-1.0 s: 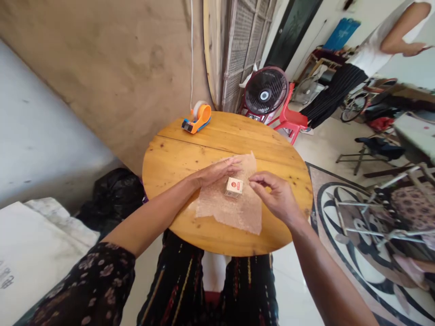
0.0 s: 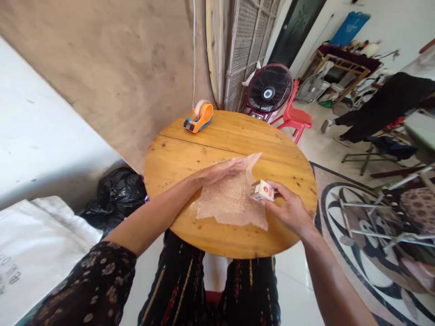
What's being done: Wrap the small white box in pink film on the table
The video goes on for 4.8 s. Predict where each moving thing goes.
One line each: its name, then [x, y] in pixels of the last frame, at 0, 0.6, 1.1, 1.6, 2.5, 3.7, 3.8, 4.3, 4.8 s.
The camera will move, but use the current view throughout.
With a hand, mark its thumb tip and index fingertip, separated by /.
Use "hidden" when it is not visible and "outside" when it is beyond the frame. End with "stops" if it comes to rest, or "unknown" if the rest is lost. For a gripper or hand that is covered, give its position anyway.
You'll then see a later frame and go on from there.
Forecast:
small white box with red logo: [262, 191] [281, 185] stops
left hand: [236, 158]/[248, 161] [237, 158]/[249, 161] [236, 157]/[248, 162] [237, 157]/[246, 157] [226, 187]/[242, 168] [225, 189]/[239, 171] [226, 189]/[239, 171] [226, 189]/[241, 169] [229, 188]/[244, 169]
right hand: [262, 200]/[264, 184] [280, 190]/[286, 174] [232, 202]/[221, 200] [234, 183]/[229, 178] [244, 180]/[244, 170] [249, 176]/[248, 170] [247, 177]/[244, 171] [243, 175]/[243, 166] [244, 175]/[243, 165]

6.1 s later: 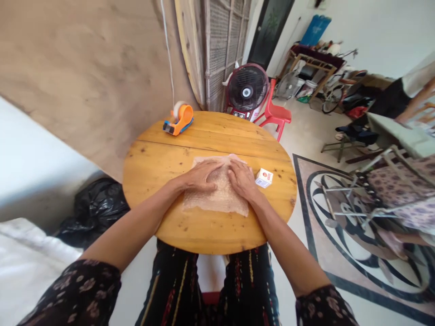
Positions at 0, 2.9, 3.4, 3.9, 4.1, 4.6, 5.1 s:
left hand: [215, 187]/[223, 165] [212, 170]/[221, 164] unknown

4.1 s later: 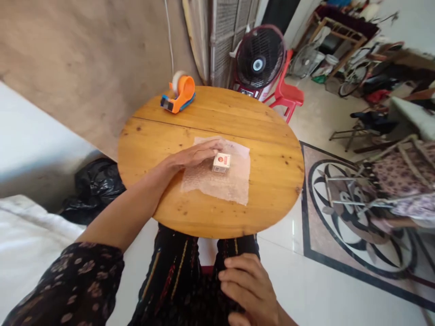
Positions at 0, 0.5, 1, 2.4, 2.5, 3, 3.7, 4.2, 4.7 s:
pink bubble wrap sheet: [218, 172] [218, 172] [216, 170] [219, 159] [219, 159] stops
left hand: [220, 153]/[226, 149] [220, 152]/[225, 148] [220, 154]/[227, 147] [217, 160]/[220, 154] [217, 160]/[219, 154] [215, 160]/[213, 160] stops
right hand: [226, 314]/[221, 289] [236, 251]/[229, 245] [227, 197]/[221, 189] [229, 157]/[231, 162] [229, 157]/[231, 162] [229, 158]/[234, 165] [229, 157]/[234, 163] stops

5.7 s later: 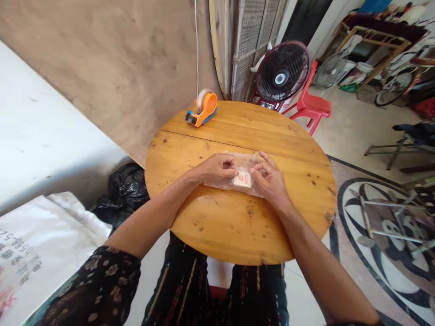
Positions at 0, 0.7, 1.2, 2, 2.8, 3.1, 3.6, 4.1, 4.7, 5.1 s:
left hand: [237, 173]/[233, 174] [236, 172]/[233, 173] [238, 172]/[234, 173] [238, 171]/[236, 170] [237, 201]/[247, 194] [243, 193]/[252, 178] [241, 190]/[252, 178] [241, 186]/[249, 179] [238, 186]/[246, 173] [220, 177]/[214, 169]
right hand: [251, 170]/[253, 174] [254, 171]/[248, 170] [254, 175]/[246, 174] [251, 176]/[245, 176] [253, 177]/[246, 177] [252, 175]/[245, 175] [252, 175]/[244, 165] [252, 173]/[248, 160] [248, 180]/[245, 172] [246, 180]/[245, 174]

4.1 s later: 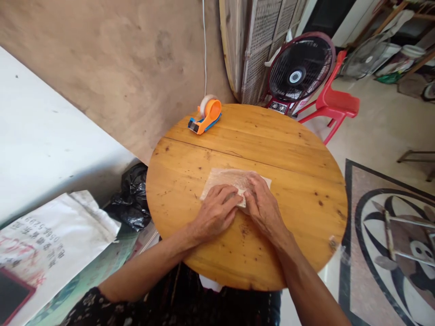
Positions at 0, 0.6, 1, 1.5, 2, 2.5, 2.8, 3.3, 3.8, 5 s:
pink bubble wrap sheet: [235, 186] [235, 185] [236, 188] [234, 189] [234, 188] [241, 186] [243, 185] [244, 186] [244, 186] [248, 191]
left hand: [235, 206]/[244, 199] [231, 206]/[240, 194] [215, 193]/[210, 183] [214, 191]/[208, 180] [223, 188]/[216, 193] [233, 191]/[228, 197] [236, 192]/[233, 197] [235, 201]/[238, 205] [235, 204]/[241, 201] [231, 203]/[237, 205]
right hand: [248, 193]/[245, 177] [242, 200]/[240, 191] [241, 200]/[240, 193] [240, 200]/[238, 192] [240, 199]/[237, 192] [240, 200]/[236, 193] [240, 201]/[236, 192] [240, 201]/[237, 193] [245, 202]/[238, 193] [247, 169]/[240, 164]

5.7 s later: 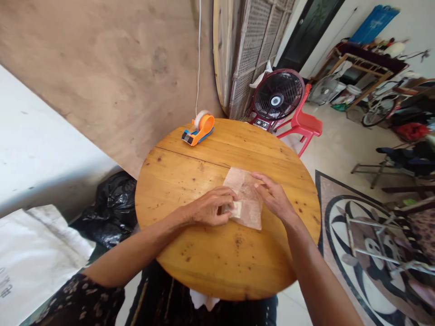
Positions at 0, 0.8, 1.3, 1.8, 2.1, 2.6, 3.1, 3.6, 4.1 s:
pink bubble wrap sheet: [244, 198] [241, 199] [237, 197] [235, 191] [234, 191] [234, 190] [234, 191] [235, 189] [236, 193]
left hand: [227, 213]/[233, 212] [227, 212]/[233, 212] [226, 213]/[232, 212] [226, 213]/[232, 213] [227, 213]/[232, 214] [229, 214]/[235, 214] [229, 214]/[234, 212] [224, 214]/[234, 214] [238, 219]/[233, 214]
right hand: [256, 185]/[251, 176] [250, 209]/[254, 212] [246, 202]/[253, 213] [236, 197]/[242, 211] [236, 197]/[241, 213] [238, 199]/[236, 207] [242, 218]/[241, 203] [231, 240]/[225, 211] [265, 223]/[261, 215]

